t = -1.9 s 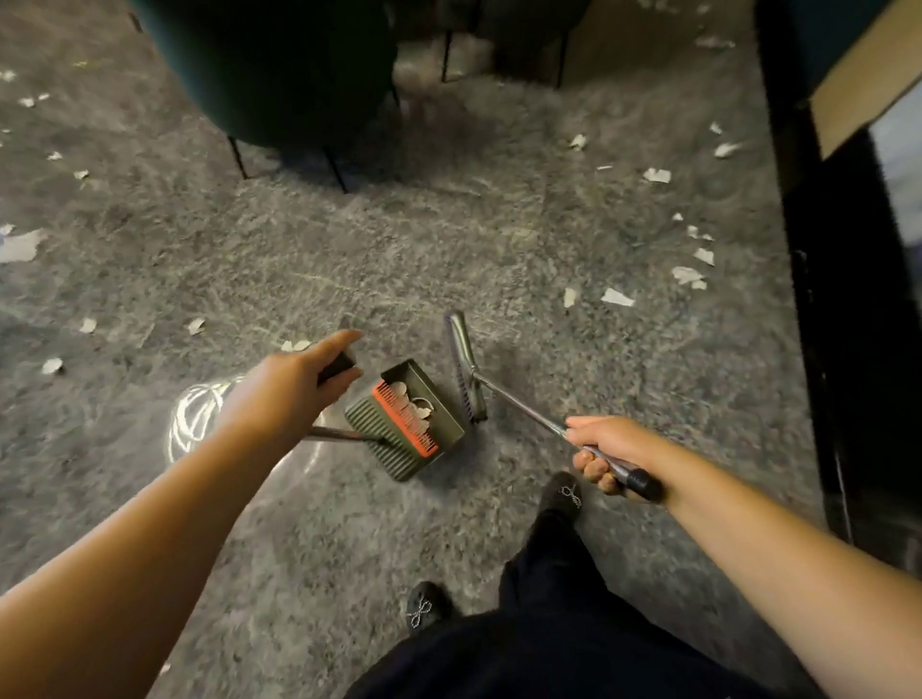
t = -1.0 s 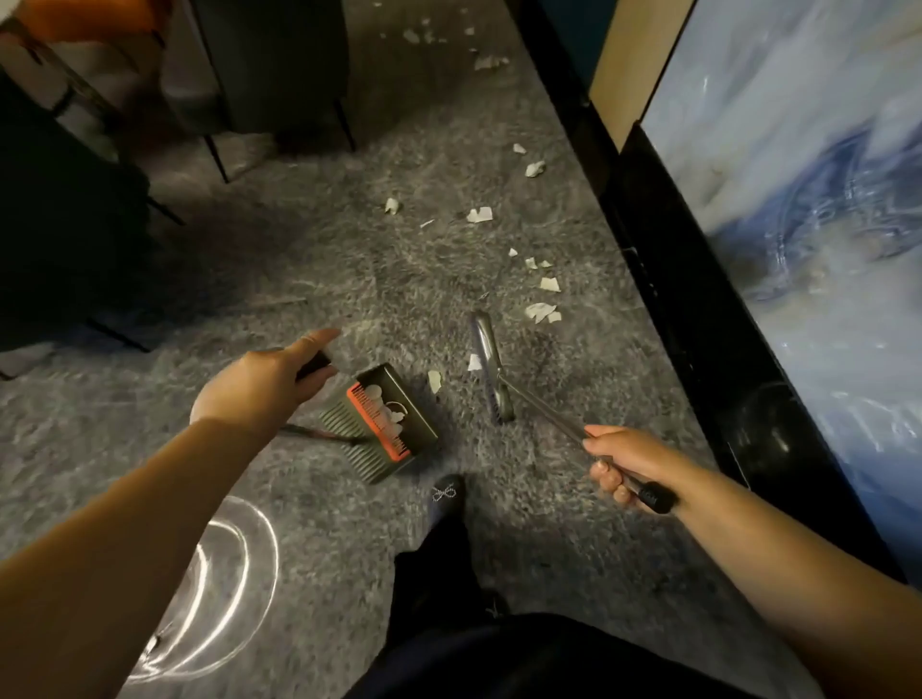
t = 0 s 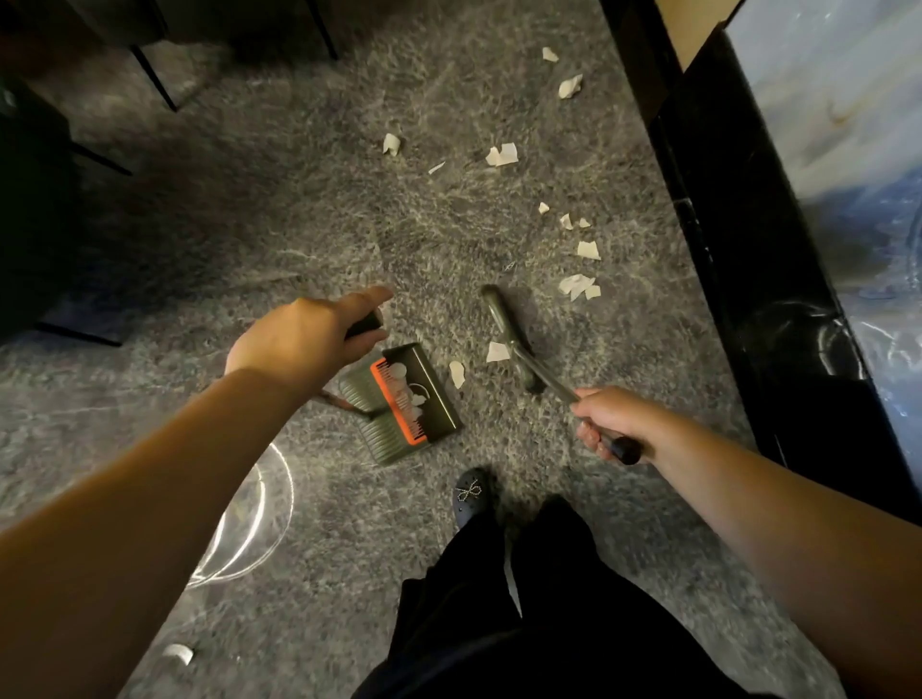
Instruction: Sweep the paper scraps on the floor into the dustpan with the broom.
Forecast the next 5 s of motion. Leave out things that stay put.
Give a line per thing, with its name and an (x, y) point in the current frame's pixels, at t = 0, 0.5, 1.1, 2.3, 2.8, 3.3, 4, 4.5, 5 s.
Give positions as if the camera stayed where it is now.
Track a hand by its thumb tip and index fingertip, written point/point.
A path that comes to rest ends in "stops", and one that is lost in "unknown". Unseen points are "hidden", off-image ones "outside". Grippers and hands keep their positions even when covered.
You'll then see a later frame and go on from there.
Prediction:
long-handled broom: (521, 355) (429, 385) (492, 344) (734, 145) (666, 137) (641, 102) (672, 142) (627, 85) (630, 79)
green dustpan with orange comb: (396, 404) (394, 401) (428, 399) (661, 112) (657, 90) (622, 94) (613, 75) (610, 77) (576, 70)
tapered white paper scrap: (498, 352) (485, 358) (450, 375) (678, 102) (676, 77) hidden hidden hidden hidden
jagged white paper scrap: (576, 285) (576, 285) (576, 285) (576, 285) (546, 280) hidden hidden hidden hidden
square paper scrap: (588, 249) (588, 249) (588, 249) (588, 249) (547, 251) hidden hidden hidden hidden
left hand: (379, 330)/(386, 282) (395, 315)/(399, 270) (411, 313)/(414, 266) (661, 47)/(671, 15) (642, 37)/(649, 4) (624, 44)/(634, 10) (632, 31)/(654, 7) (621, 29)/(639, 6) (547, 32)/outside
right hand: (577, 410)/(569, 399) (515, 434)/(505, 412) (604, 406)/(588, 385) (796, 191)/(777, 192) (721, 182)/(704, 185) (718, 144)/(702, 143) (717, 189)/(710, 194) (702, 157)/(693, 145) (702, 131)/(689, 140)

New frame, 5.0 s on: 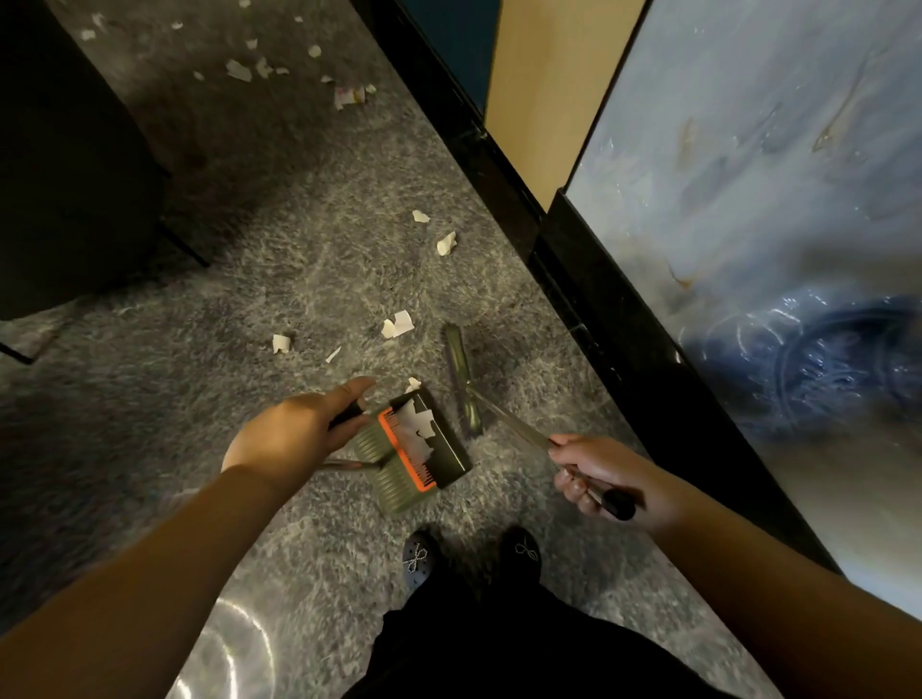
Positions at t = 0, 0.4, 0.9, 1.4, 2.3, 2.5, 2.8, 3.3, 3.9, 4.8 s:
long-handled broom: (473, 391) (444, 351) (410, 313) (324, 336) (263, 285) (269, 270) (272, 259) (235, 254) (96, 267) (160, 196)
green dustpan with orange comb: (405, 451) (335, 409) (320, 344) (287, 339) (153, 350) (126, 325) (99, 291) (58, 243) (8, 246) (41, 199)
notched white paper scrap: (398, 324) (398, 324) (387, 326) (349, 350) (321, 342) (321, 342) (321, 342) (305, 334) (279, 316) (230, 283)
left hand: (364, 422)/(371, 370) (287, 389)/(295, 337) (290, 302)/(299, 268) (260, 297)/(268, 263) (89, 308)/(92, 264) (62, 282)/(65, 239) (40, 245)/(45, 207) (45, 181)/(69, 153) (24, 174)/(48, 140) (25, 138)/(53, 112)
right hand: (553, 454)/(547, 437) (517, 402)/(514, 386) (463, 351)/(455, 340) (402, 349)/(394, 350) (340, 305)/(333, 302) (331, 286)/(327, 289) (323, 270)/(332, 282) (267, 282)/(283, 291) (135, 304)/(153, 301) (188, 248)/(220, 249)

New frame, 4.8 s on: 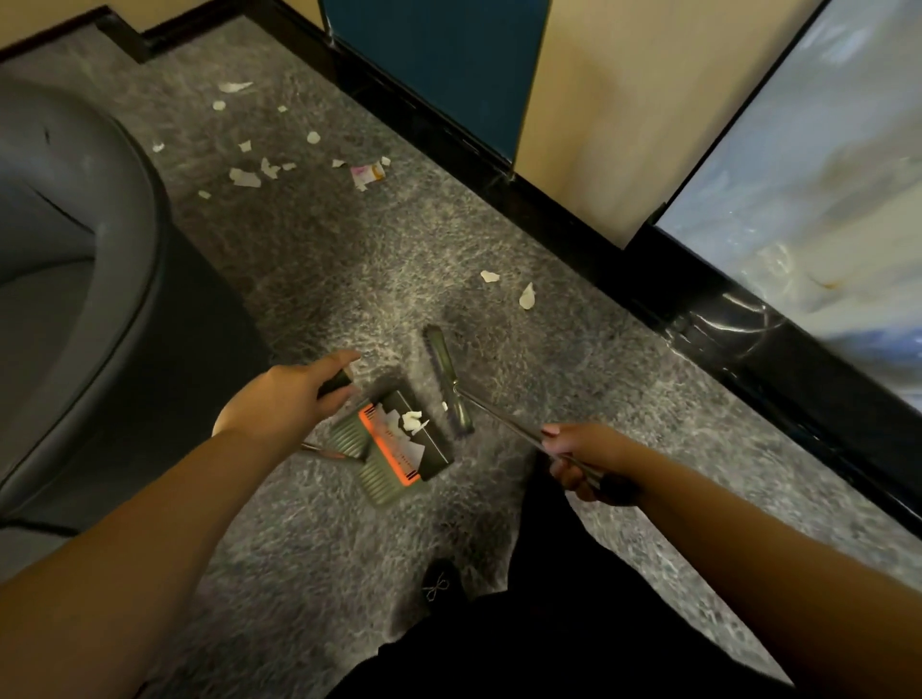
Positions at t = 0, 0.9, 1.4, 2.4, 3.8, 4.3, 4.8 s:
long-handled broom: (460, 391) (598, 176) (569, 165) (502, 140) (486, 114) (479, 63) (400, 8)
green dustpan with orange comb: (386, 447) (511, 197) (492, 141) (474, 134) (477, 109) (450, 60) (359, 24)
notched white paper scrap: (412, 422) (481, 270) (479, 247) hidden hidden hidden hidden
left hand: (352, 388)/(355, 346) (481, 152)/(486, 121) (487, 98)/(495, 79) (467, 99)/(472, 77) (459, 84)/(456, 66) (404, 35)/(387, 11) (311, 1)/outside
right hand: (547, 445)/(539, 426) (665, 211)/(647, 209) (612, 188)/(602, 197) (566, 156)/(554, 159) (559, 110)/(546, 122) (547, 62)/(535, 74) (467, 12)/(461, 25)

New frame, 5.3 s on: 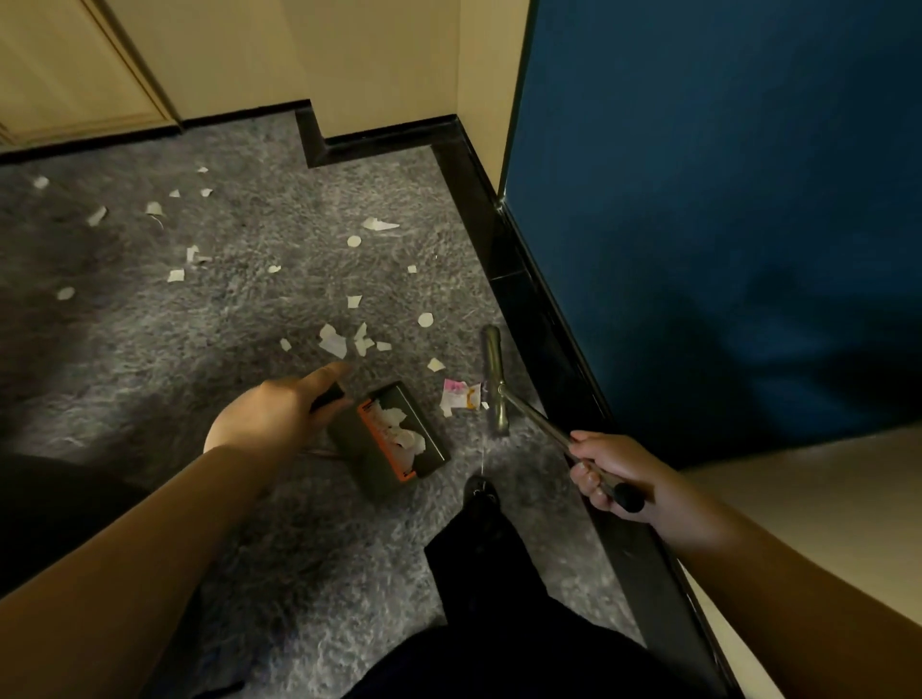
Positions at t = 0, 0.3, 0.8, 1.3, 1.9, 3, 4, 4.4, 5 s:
long-handled broom: (506, 392) (508, 329) (483, 304) (424, 329) (386, 338) (373, 241) (326, 214) (299, 235) (243, 274)
green dustpan with orange comb: (385, 441) (395, 366) (389, 315) (365, 315) (341, 328) (219, 282) (191, 228) (178, 234) (174, 241)
pink printed paper scrap: (461, 395) (461, 395) (461, 395) (419, 405) hidden hidden hidden hidden hidden
left hand: (343, 396)/(346, 352) (374, 328)/(385, 294) (376, 273)/(383, 245) (348, 274)/(358, 247) (320, 292)/(330, 272) (173, 233)/(172, 207) (160, 191)/(162, 168) (152, 193)/(154, 171) (156, 200)/(156, 177)
right hand: (575, 442)/(571, 425) (570, 366)/(567, 358) (529, 337)/(528, 332) (469, 360)/(467, 354) (457, 348)/(455, 348) (420, 246)/(424, 252) (349, 233)/(352, 243) (335, 260)/(341, 268) (312, 275)/(324, 280)

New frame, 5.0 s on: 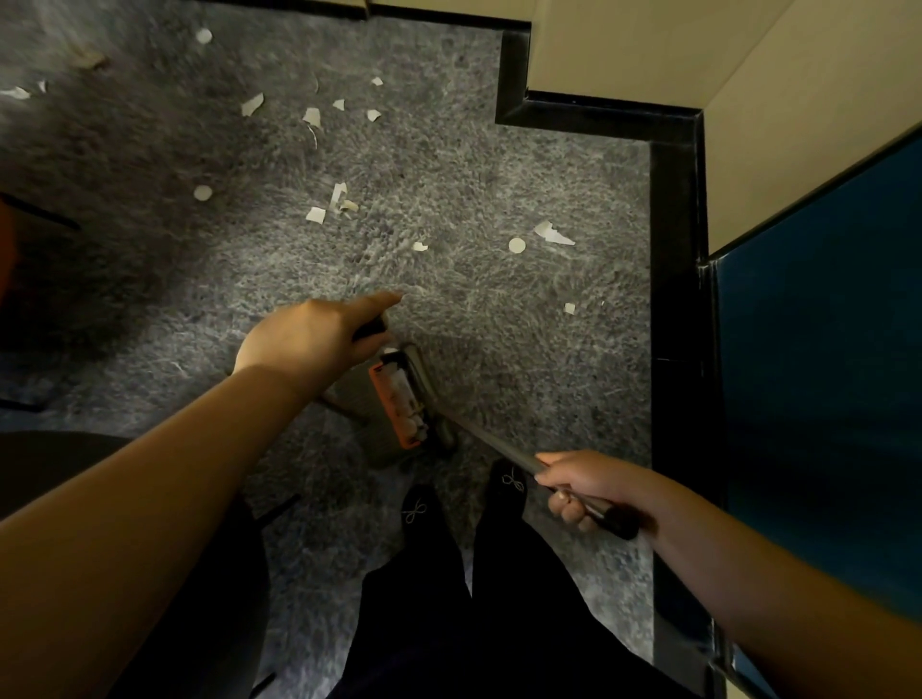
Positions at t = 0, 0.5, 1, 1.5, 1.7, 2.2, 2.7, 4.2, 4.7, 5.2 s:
long-handled broom: (439, 411) (442, 414) (458, 400) (416, 346) (396, 333) (326, 371) (317, 366) (665, 117) (604, 117) (554, 126)
green dustpan with orange comb: (392, 408) (388, 418) (380, 421) (318, 412) (287, 408) (252, 401) (249, 416) (563, 118) (567, 75) (541, 91)
long pointed paper scrap: (553, 233) (553, 233) (553, 233) (553, 233) (553, 233) (553, 233) (553, 233) (553, 233) (534, 239) (532, 245)
left hand: (386, 338)/(392, 290) (367, 358)/(376, 309) (356, 363)/(366, 313) (245, 362)/(247, 308) (239, 348)/(241, 299) (205, 340)/(207, 292) (213, 349)/(212, 300) (562, 46)/(564, 18) (578, 19)/outside (548, 28)/outside
right hand: (537, 479)/(534, 455) (543, 496)/(540, 463) (563, 479)/(556, 443) (519, 420)/(520, 386) (486, 395)/(489, 368) (421, 409)/(425, 387) (438, 422)/(439, 395) (726, 170)/(708, 175) (673, 156)/(655, 154) (638, 180)/(622, 181)

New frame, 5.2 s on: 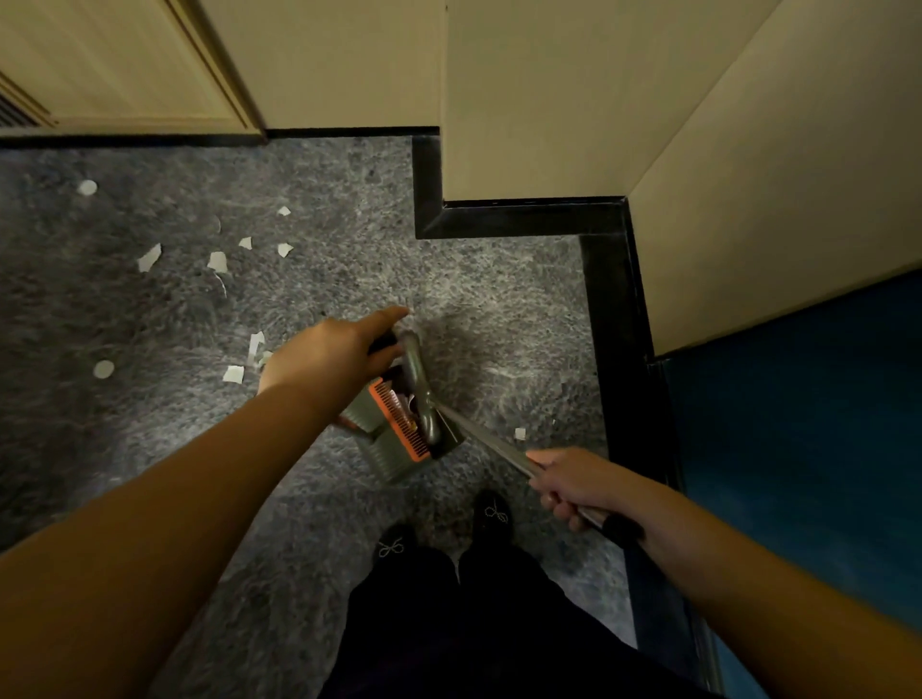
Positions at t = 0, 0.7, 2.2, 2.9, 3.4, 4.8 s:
long-handled broom: (435, 402) (534, 446) (527, 459) (542, 453) (524, 452) (451, 438)
green dustpan with orange comb: (398, 422) (425, 468) (499, 471) (417, 473) (427, 460) (428, 449)
long pointed paper scrap: (470, 376) (466, 401) hidden hidden hidden hidden
left hand: (394, 348)/(398, 303) (417, 400)/(450, 360) (509, 419)/(537, 382) (410, 402)/(442, 370) (416, 407)/(443, 367) (418, 404)/(442, 357)
right hand: (534, 482)/(522, 453) (588, 594)/(586, 552) (592, 560)/(582, 531) (602, 576)/(600, 541) (558, 553)/(556, 525) (549, 531)/(544, 494)

